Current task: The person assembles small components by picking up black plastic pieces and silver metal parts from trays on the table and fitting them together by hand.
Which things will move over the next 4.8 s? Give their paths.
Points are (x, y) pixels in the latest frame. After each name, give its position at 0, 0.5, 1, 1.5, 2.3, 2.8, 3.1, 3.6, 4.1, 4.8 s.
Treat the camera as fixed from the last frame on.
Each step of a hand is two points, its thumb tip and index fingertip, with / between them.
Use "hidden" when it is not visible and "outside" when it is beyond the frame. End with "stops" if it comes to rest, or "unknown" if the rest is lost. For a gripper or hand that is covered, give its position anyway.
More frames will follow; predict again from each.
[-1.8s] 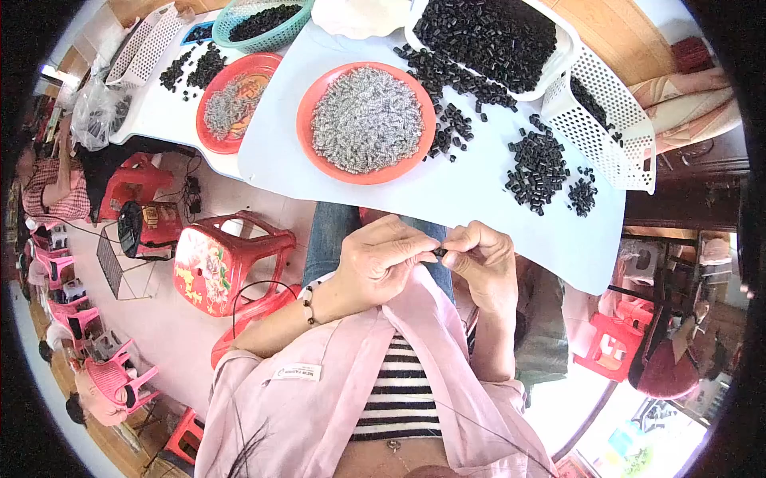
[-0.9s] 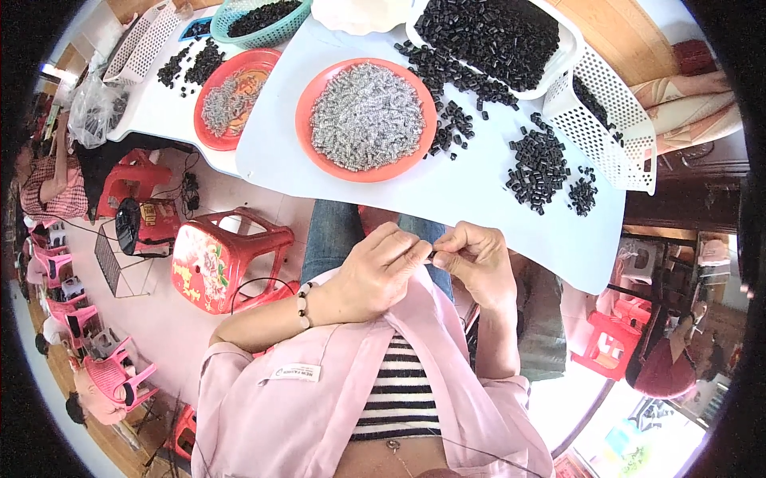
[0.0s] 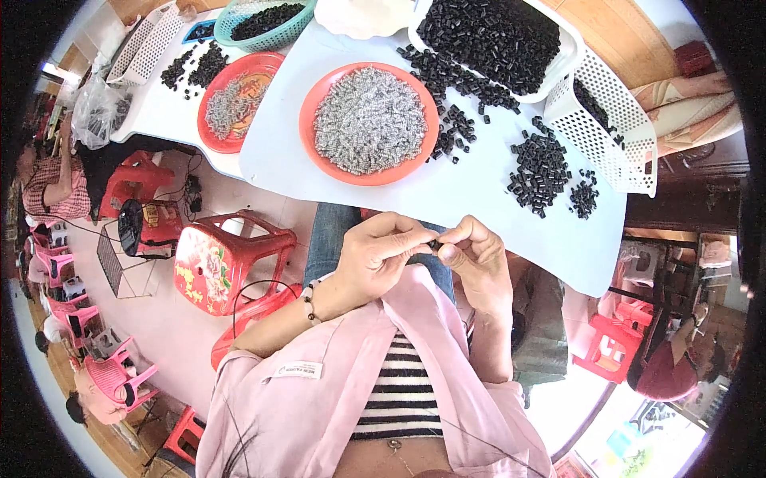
black plastic barrel piece: (433, 244) (434, 252) (431, 262) (441, 239) (442, 237) (440, 240) (438, 240) (439, 241) (440, 246) (440, 247)
small black plastic plunger: (438, 246) (438, 253) (442, 246) (446, 239) (451, 239) (452, 244) (453, 242) (452, 244) (449, 249) (446, 249)
left hand: (412, 245)/(433, 232) (420, 255)/(432, 239) (408, 265)/(430, 251) (431, 243)/(438, 231) (437, 245)/(441, 234) (431, 244)/(438, 234) (431, 245)/(437, 234) (431, 244)/(438, 234) (435, 251)/(437, 237) (431, 253)/(437, 239)
right hand: (438, 247)/(444, 247) (438, 254)/(446, 257) (432, 264)/(441, 263) (450, 238)/(454, 233) (447, 246)/(457, 235) (459, 249)/(454, 239) (459, 247)/(455, 238) (455, 247)/(454, 238) (453, 254)/(455, 252) (445, 252)/(452, 254)

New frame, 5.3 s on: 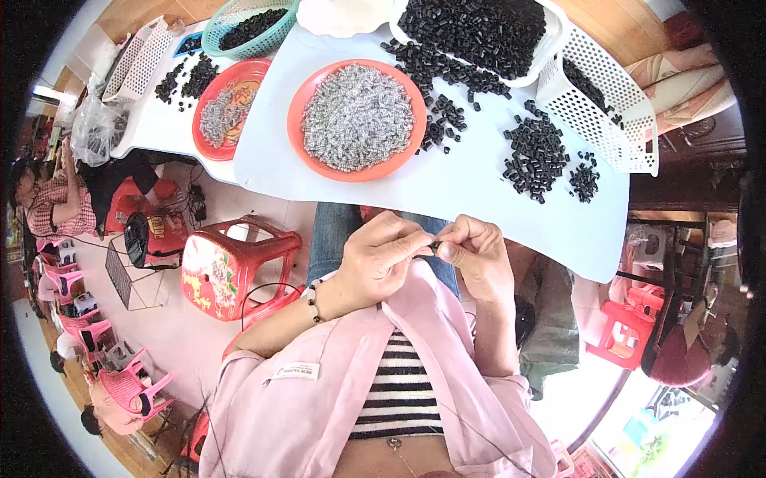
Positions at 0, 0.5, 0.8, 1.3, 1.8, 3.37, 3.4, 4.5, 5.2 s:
black plastic barrel piece: (432, 246) (429, 254) (425, 241) (436, 230) (439, 238) (483, 176) (501, 159) hidden hidden
small black plastic plunger: hidden hidden hidden hidden (446, 238) (490, 175) (507, 160) hidden hidden
black plastic barrel piece: hidden hidden hidden hidden hidden hidden hidden (449, 131) (419, 205)
left hand: (413, 249)/(431, 233) (405, 257)/(428, 243) (407, 248)/(428, 227) (419, 236)/(432, 220) (432, 246)/(444, 225) (434, 231)/(438, 211) (433, 232)/(437, 212) (411, 224)/(420, 212) (418, 219)/(422, 196)
right hand: (436, 247)/(443, 248) (428, 255)/(435, 254) (426, 238)/(433, 239) (461, 218)/(420, 219) (459, 234)/(424, 227) (496, 174)/(494, 175) (509, 161)/(507, 162) (454, 141)/(459, 133) (427, 206)/(414, 209)

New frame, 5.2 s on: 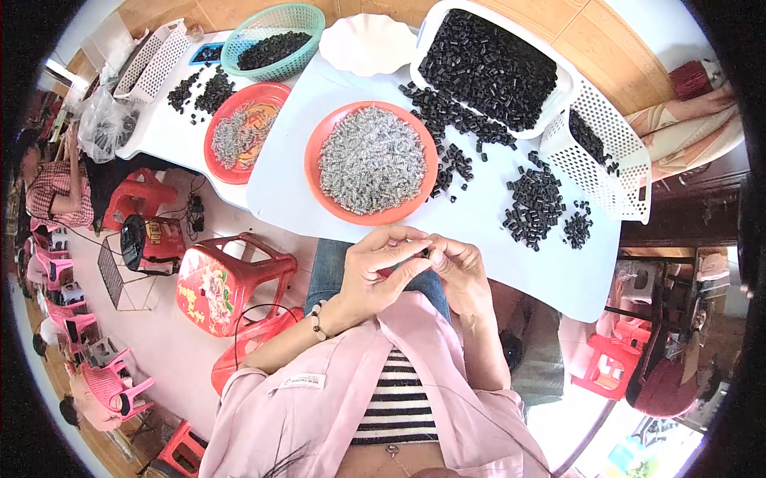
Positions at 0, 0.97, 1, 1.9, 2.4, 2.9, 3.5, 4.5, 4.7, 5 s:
black plastic barrel piece: (426, 252) (394, 241) (393, 241) hidden hidden hidden hidden (373, 186) (370, 195) (399, 222)
small silver metal spring: hidden hidden hidden (391, 177) (387, 176) (384, 171) (385, 166) (391, 161) (393, 183) (407, 216)
left hand: (424, 265)/(430, 245) (396, 254)/(398, 238) (396, 254)/(398, 238) (384, 193)/(384, 176) (383, 193)/(381, 180) (380, 180)/(381, 182) (376, 173)/(382, 173) (383, 196)/(378, 177) (384, 204)/(378, 186) (401, 232)/(401, 214)
right hand: (433, 254)/(420, 255) (396, 192)/(393, 180) (395, 191)/(393, 179) (398, 172)/(390, 180) (392, 173)/(391, 180) (389, 171)/(389, 176) (395, 167)/(391, 160) (400, 156)/(395, 159) (402, 184)/(399, 183) (419, 217)/(417, 212)

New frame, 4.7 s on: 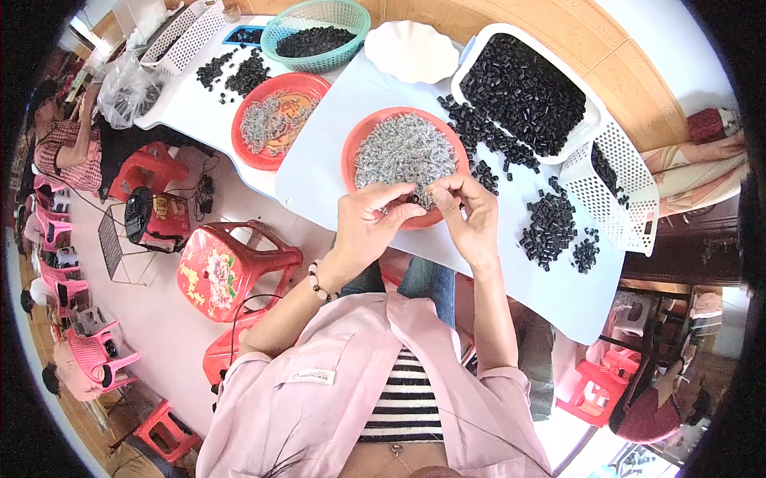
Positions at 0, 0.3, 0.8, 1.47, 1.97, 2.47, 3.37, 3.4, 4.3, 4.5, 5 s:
black plastic barrel piece: (405, 198) (431, 228) (443, 256) (438, 262) (453, 266) (455, 279) (450, 280) (450, 280) (443, 290) (447, 285) (461, 286)
small silver metal spring: (429, 190) (438, 223) (451, 258) (443, 264) (459, 267) hidden hidden hidden hidden hidden hidden
small black plastic plunger: hidden hidden hidden (487, 205) (468, 267) (460, 281) (455, 282) (455, 282) hidden hidden (466, 287)
left hand: (417, 209)/(414, 190) (432, 237)/(434, 220) (444, 266)/(447, 250) (436, 268)/(444, 257) (447, 272)/(454, 259) (448, 286)/(457, 272) (444, 284)/(453, 272) (444, 284)/(453, 272) (423, 293)/(448, 282) (427, 289)/(447, 278) (445, 287)/(461, 277)
right hand: (437, 192)/(434, 191) (449, 225)/(449, 220) (464, 266)/(465, 249) (490, 207)/(494, 200) (474, 266)/(470, 260) (464, 280)/(463, 278) (458, 282)/(461, 282) (457, 282)/(460, 282) (444, 289)/(448, 292) (447, 285)/(450, 286) (475, 288)/(456, 277)

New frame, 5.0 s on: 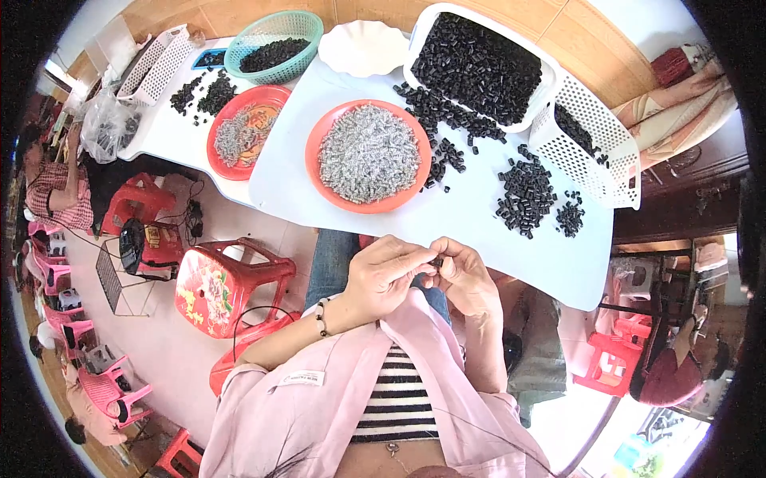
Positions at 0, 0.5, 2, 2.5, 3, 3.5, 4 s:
black plastic barrel piece: (436, 262) (432, 261) (429, 267) (429, 273) (425, 279) (431, 285) (423, 269)
left hand: (419, 265)/(432, 251) (417, 268)/(430, 251) (416, 271)/(429, 257) (409, 277)/(431, 262) (402, 281)/(425, 267) (413, 283)/(438, 274) (422, 272)/(424, 257)
right hand: (449, 261)/(430, 254) (441, 263)/(441, 259) (436, 269)/(440, 266) (435, 275)/(440, 275) (427, 282)/(432, 281) (431, 289)/(440, 294) (438, 271)/(416, 261)

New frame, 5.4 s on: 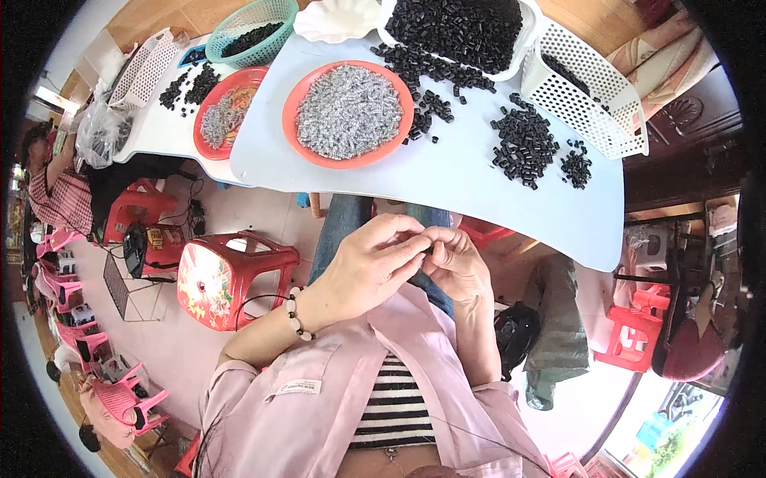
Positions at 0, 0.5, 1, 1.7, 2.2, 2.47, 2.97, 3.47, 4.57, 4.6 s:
black plastic barrel piece: (429, 249) (416, 241) (482, 174) (470, 185) (489, 158) (574, 95) hidden hidden hidden hidden
small black plastic plunger: hidden (424, 241) (487, 178) (476, 188) (493, 164) hidden hidden hidden hidden hidden
left hand: (416, 260)/(427, 240) (409, 252)/(414, 227) (365, 193)/(410, 192) (363, 204)/(411, 207) (355, 185)/(418, 192) (353, 187)/(422, 198) (355, 186)/(423, 199) (373, 202)/(404, 205) (387, 226)/(399, 228) (387, 226)/(399, 228)
right hand: (444, 246)/(420, 236) (444, 237)/(410, 228) (491, 173)/(474, 163) (490, 189)/(463, 171) (497, 169)/(487, 141) (576, 102)/(574, 87) (582, 90)/(580, 80) (584, 84)/(581, 74) (466, 124)/(464, 114) (464, 126)/(462, 116)

